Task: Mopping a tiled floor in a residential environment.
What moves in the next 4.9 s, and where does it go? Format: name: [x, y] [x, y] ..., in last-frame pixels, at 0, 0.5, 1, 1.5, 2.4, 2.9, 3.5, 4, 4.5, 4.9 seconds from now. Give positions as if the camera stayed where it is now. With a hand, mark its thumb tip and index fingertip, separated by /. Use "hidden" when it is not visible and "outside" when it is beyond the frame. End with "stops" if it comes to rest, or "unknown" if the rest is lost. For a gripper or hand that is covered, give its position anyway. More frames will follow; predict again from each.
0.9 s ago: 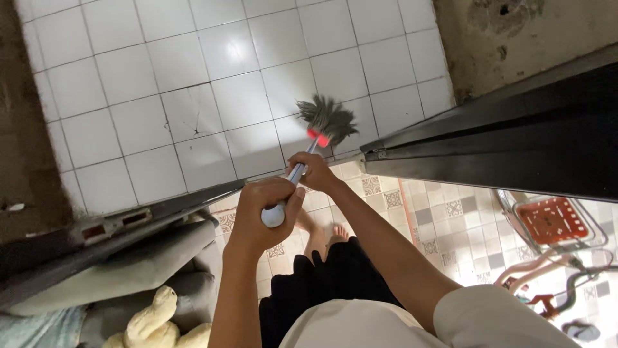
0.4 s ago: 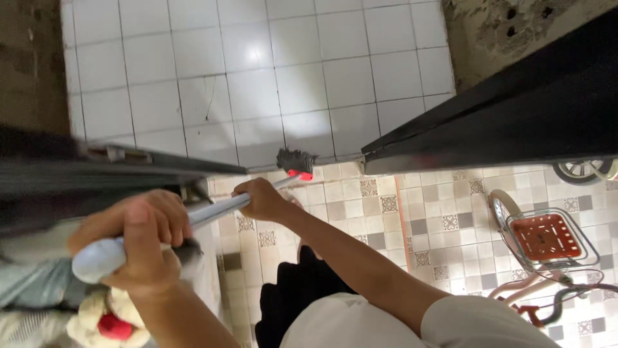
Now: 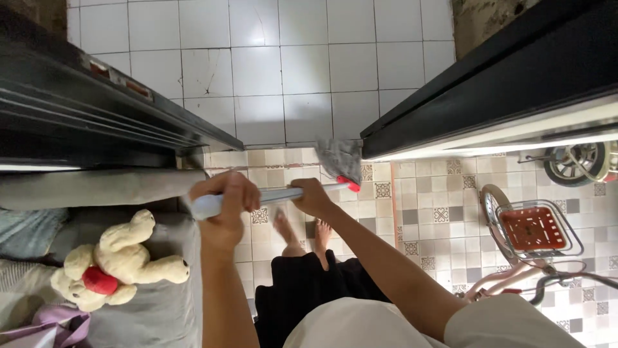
string mop with grey handle and red collar: [288, 193] [240, 239] [203, 272] [278, 256] [194, 312] [288, 277] [198, 308] [276, 295] [382, 275] [355, 310]
left hand: [232, 174]/[241, 204] [195, 293]/[190, 316] outside [223, 309]/[223, 318] outside [238, 340]/outside outside outside [402, 342]/[388, 345] outside
right hand: [290, 196]/[286, 192] [239, 222]/[247, 226] [201, 245]/[214, 250] [281, 231]/[286, 236] [193, 280]/[204, 284] [290, 249]/[294, 254] [193, 287]/[198, 284] [263, 265]/[270, 268] [358, 245]/[366, 248] [344, 277]/[346, 276]

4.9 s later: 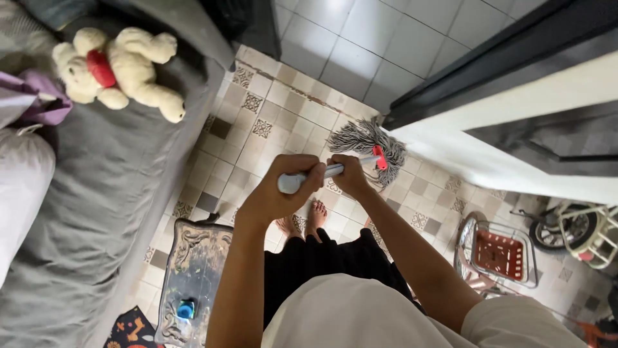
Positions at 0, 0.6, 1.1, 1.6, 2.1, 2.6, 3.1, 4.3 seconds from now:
string mop with grey handle and red collar: [336, 169] [215, 203] [244, 241] [267, 256] [217, 270] [303, 346] outside outside
left hand: [326, 171]/[319, 181] [250, 250]/[244, 251] [216, 306]/[199, 306] [225, 301]/[223, 310] [238, 345]/outside outside outside outside
right hand: [330, 167]/[332, 167] [210, 197]/[214, 190] [242, 221]/[248, 221] [267, 236]/[268, 236] [205, 266]/[203, 257] [288, 307]/[286, 296] [285, 333]/[285, 332] outside

